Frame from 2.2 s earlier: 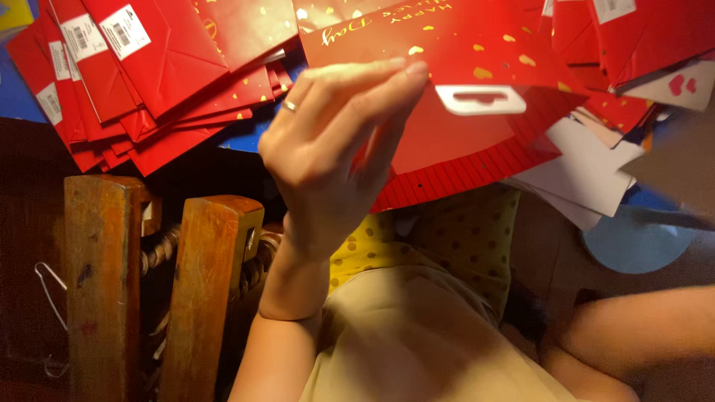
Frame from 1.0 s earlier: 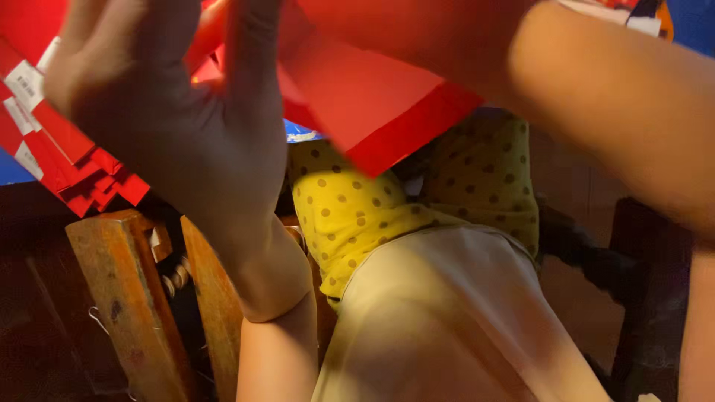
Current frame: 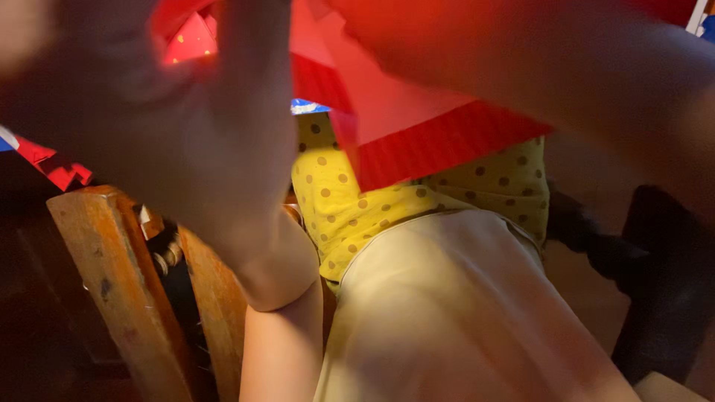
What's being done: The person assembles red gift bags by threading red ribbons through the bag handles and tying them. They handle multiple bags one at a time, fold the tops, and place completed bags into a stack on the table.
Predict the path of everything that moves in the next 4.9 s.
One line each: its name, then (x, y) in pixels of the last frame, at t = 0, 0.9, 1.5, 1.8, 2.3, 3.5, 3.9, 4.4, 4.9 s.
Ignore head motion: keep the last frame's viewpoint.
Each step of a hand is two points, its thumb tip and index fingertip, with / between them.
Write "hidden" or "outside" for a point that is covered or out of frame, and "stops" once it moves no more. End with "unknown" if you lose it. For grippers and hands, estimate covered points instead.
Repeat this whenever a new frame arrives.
red Valentine gift bag: (391, 89) outside outside outside outside (417, 14) (410, 4) stops
left hand: (280, 4)/outside (319, 106)/outside outside outside (437, 123)/(441, 110) (432, 91)/(393, 26) (395, 48)/outside (409, 58)/outside (406, 48)/outside

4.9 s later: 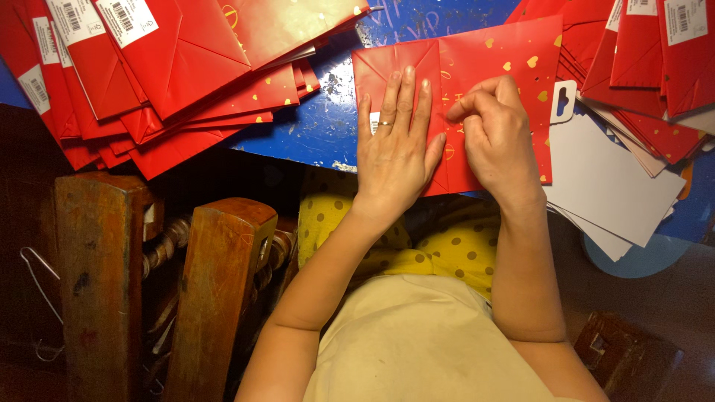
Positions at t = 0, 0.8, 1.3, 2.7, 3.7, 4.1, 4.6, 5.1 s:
red Valentine gift bag with ribbon handles: (229, 33) (229, 33) (229, 33) (229, 33) (229, 33) (229, 33) (249, 1) outside
left hand: (442, 135)/(424, 81) (436, 106)/(419, 56) (443, 111)/(418, 53) (443, 102)/(419, 52) (453, 113)/(416, 56) (442, 122)/(414, 74) (452, 116)/(417, 60) (412, 104)/(404, 79)
right hand: (475, 115)/(456, 114) (474, 117)/(458, 101) (475, 115)/(470, 90) (474, 116)/(465, 95) (455, 97)/(484, 116) (395, 31)/(393, 8) outside outside

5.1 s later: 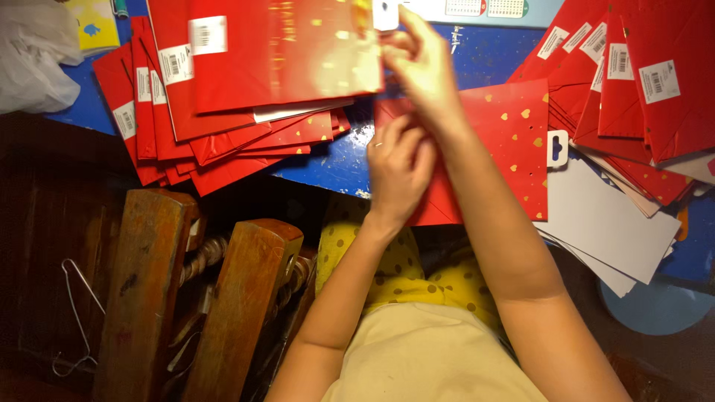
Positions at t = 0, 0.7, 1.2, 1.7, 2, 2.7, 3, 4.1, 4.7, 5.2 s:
red Valentine gift bag with ribbon handles: (285, 47) (185, 62) (184, 60) (167, 51) (163, 52) (181, 36) (185, 24) stops
bunch of white and red ribbons: hidden (334, 50) (345, 27) (342, 19) (356, 27) (388, 46) (407, 46) (431, 42) stops
red ribbon: hidden hidden hidden hidden hidden hidden hidden (442, 66) (445, 76) (489, 178)
left hand: (427, 145)/(421, 125) (350, 103)/(291, 38) (336, 96)/(294, 35) (339, 93)/(297, 39) (342, 92)/(300, 38) (353, 102)/(316, 35) (390, 118)/(383, 62) (377, 113)/(378, 85) (374, 111)/(377, 87) (475, 176)/(484, 162)
right hand: (378, 43)/outside (331, 34)/outside (369, 62)/(353, 39) (352, 56)/outside unknown

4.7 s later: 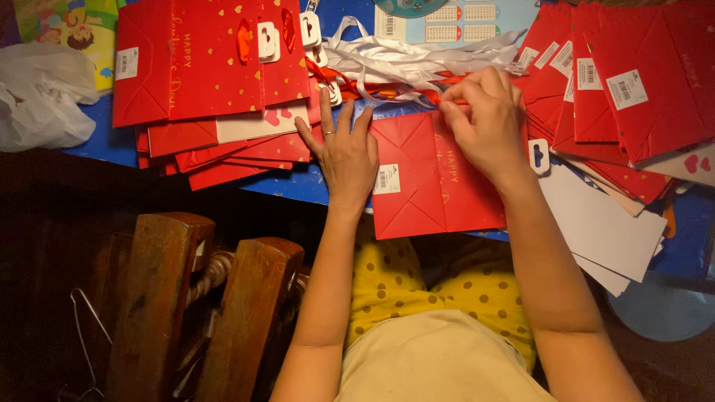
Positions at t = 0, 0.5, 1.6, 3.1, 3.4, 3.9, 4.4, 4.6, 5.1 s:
red ribbon: (430, 96) (477, 187) (547, 256) (524, 243) (525, 244) (531, 239) (483, 169) (473, 161) (477, 152)
left hand: (366, 131)/(368, 109) (464, 186)/(471, 172) (485, 314)/(480, 312) (506, 197)/(490, 171) (514, 201)/(494, 173) (499, 188)/(493, 183) (400, 136)/(399, 135) (398, 129)/(398, 127) (415, 110)/(421, 110)
right hand: (443, 105)/(448, 102) (501, 191)/(498, 182) (616, 204)/(614, 196) (520, 188)/(521, 184) (517, 186)/(516, 177) (520, 186)/(519, 189) (511, 180)/(513, 175) stops

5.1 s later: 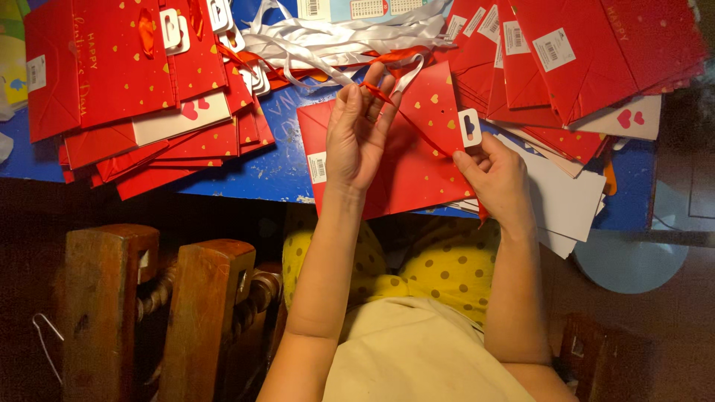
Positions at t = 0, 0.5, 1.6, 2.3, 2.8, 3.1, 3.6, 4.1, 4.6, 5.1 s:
red Valentine gift bag: (389, 145) (385, 144) (382, 148) (384, 149) (383, 147) (384, 147) (383, 147) (395, 154) (381, 154) (401, 194)
red ribbon: (419, 130) (427, 154) (434, 159) (427, 151) (449, 139) (453, 140) (443, 155) (443, 149) (407, 154) (474, 185)
left hand: (351, 92)/(357, 92) (415, 114)/(420, 99) (428, 121)/(426, 114) (415, 107)/(422, 105) (428, 118)/(430, 114) (473, 156)/(448, 119) (434, 146)/(428, 121) (437, 188)/(443, 158) (391, 198)/(407, 167) (374, 286)/(362, 291)
right hand: (456, 155)/(462, 148) (456, 155)/(463, 137) (464, 133)/(452, 116) (471, 116)/(470, 111) (540, 103)/(535, 99) (529, 102)/(524, 97) (475, 163)/(460, 170) (441, 186)/(436, 178) (477, 210)/(486, 175) (487, 178)/(507, 168)

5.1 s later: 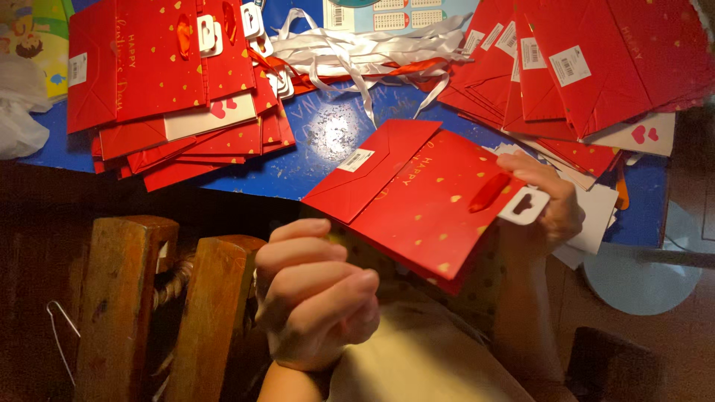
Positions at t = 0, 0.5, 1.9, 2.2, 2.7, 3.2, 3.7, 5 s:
red Valentine gift bag: (416, 199) (402, 145) (389, 149) stops
red ribbon: hidden hidden (403, 110) (409, 122) (428, 144) (618, 193) (507, 217) (531, 205)
left hand: (392, 280)/(383, 280) (435, 160)/(434, 149) (443, 152)/(440, 133) (418, 141)/(428, 136) (412, 132)/(413, 127) (457, 167)/(446, 145) (461, 167)/(446, 127) (431, 169)/(437, 155)
right hand: (502, 185)/(522, 176) (472, 175)/(474, 168) (435, 132)/(445, 127) (440, 155)/(451, 151) (491, 171)/(494, 162) (675, 212)/(685, 210) (493, 140)/(487, 129) (446, 175)/(449, 168)

